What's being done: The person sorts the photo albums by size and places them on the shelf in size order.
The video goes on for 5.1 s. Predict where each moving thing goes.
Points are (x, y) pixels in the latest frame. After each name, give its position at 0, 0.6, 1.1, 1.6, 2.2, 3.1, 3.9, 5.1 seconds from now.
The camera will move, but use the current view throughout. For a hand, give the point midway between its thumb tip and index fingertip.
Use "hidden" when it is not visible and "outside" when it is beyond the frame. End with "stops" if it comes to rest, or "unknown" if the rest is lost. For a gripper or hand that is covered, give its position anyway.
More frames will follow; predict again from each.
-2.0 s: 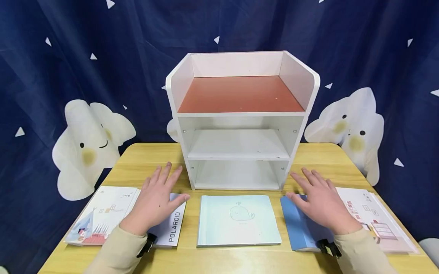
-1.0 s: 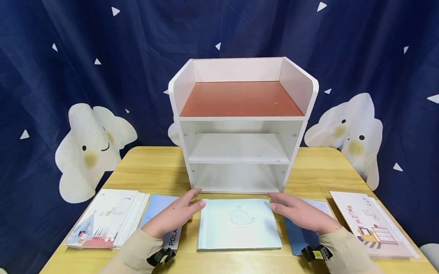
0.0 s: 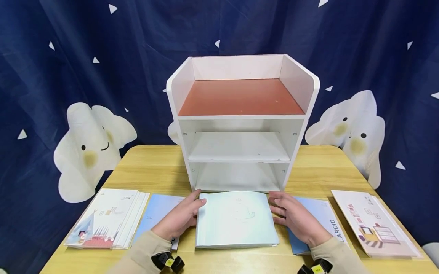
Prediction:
pale blue whale photo album: (237, 218) (239, 220) (237, 220) (236, 203) (233, 180) (238, 177) stops
left hand: (201, 196) (212, 203) (207, 200) (205, 195) (197, 176) (208, 185) (210, 192) (225, 208)
right hand: (271, 196) (271, 200) (264, 205) (266, 200) (268, 178) (267, 187) (263, 188) (243, 208)

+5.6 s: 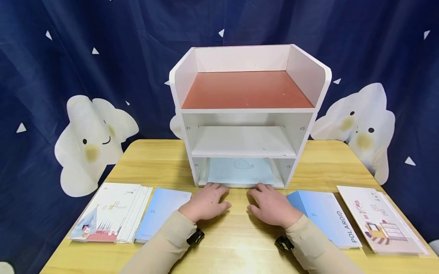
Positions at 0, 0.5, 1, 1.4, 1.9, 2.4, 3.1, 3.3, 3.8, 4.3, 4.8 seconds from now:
blue Polaroid photo album: (163, 214) (163, 214) (163, 214) (163, 214) (166, 216) (188, 216) (229, 215) (230, 215) (236, 216) (237, 211) (235, 194)
left hand: (229, 198) (229, 199) (205, 193) (161, 191) (155, 205) (175, 200) (215, 198) (215, 199) (217, 197) (221, 187) (221, 182)
right hand: (247, 201) (247, 203) (247, 205) (245, 204) (235, 209) (236, 208) (244, 203) (244, 200) (246, 192) (247, 188) (247, 188)

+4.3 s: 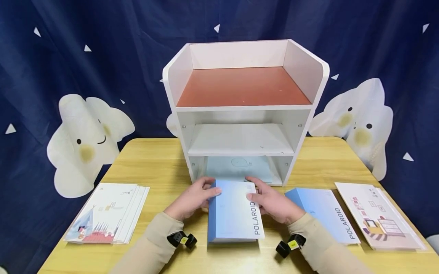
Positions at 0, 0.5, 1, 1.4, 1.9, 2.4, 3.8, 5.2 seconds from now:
blue Polaroid photo album: (235, 210) (232, 194) (223, 177) (217, 158) (215, 156) (214, 150) (213, 136) (213, 132)
left hand: (218, 186) (218, 181) (202, 167) (198, 161) (195, 160) (195, 159) (199, 167) (186, 172)
right hand: (245, 186) (244, 187) (239, 188) (232, 166) (239, 184) (217, 189) (225, 180) (234, 187)

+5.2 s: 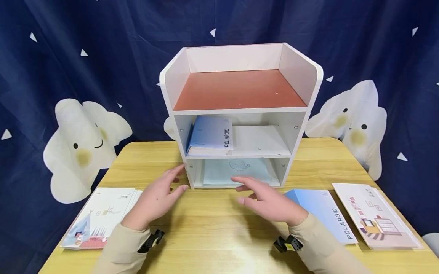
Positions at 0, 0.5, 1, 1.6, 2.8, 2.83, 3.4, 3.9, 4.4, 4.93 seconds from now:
white photo album with tent illustration: (104, 218) (104, 218) (108, 217) (113, 216) (226, 225) (227, 225) (231, 221) (228, 214) (233, 217) (241, 214)
left hand: (184, 175) (133, 181) unknown
right hand: (232, 189) (243, 206) (244, 209) (245, 209) (248, 206) (248, 205) (268, 204) (261, 205) (259, 207) (257, 213)

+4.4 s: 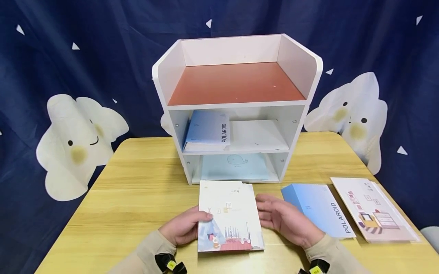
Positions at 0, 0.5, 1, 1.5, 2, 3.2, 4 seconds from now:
white photo album with tent illustration: (229, 215) (238, 213) (251, 188) (258, 165) (259, 158) (272, 113) (264, 91)
left hand: (217, 214) (225, 213) (237, 185) (235, 160) (227, 156) (239, 104) (244, 109)
right hand: (257, 203) (255, 210) (270, 184) (276, 163) (287, 160) (277, 181) (253, 136)

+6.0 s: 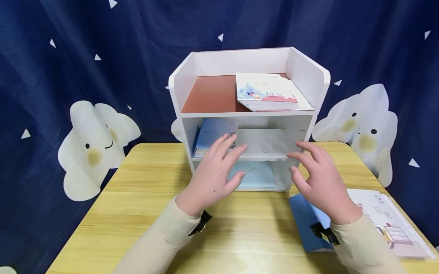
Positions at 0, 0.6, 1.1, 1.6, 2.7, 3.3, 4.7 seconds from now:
blue Polaroid photo album: (313, 222) (318, 221) (319, 221) (287, 220) (254, 219) (256, 214) (253, 214)
left hand: (244, 160) (226, 192) (226, 198) (227, 203) (228, 205) (223, 202) (237, 211)
right hand: (290, 162) (302, 205) (303, 209) (271, 209) (255, 199) (278, 195) (263, 209)

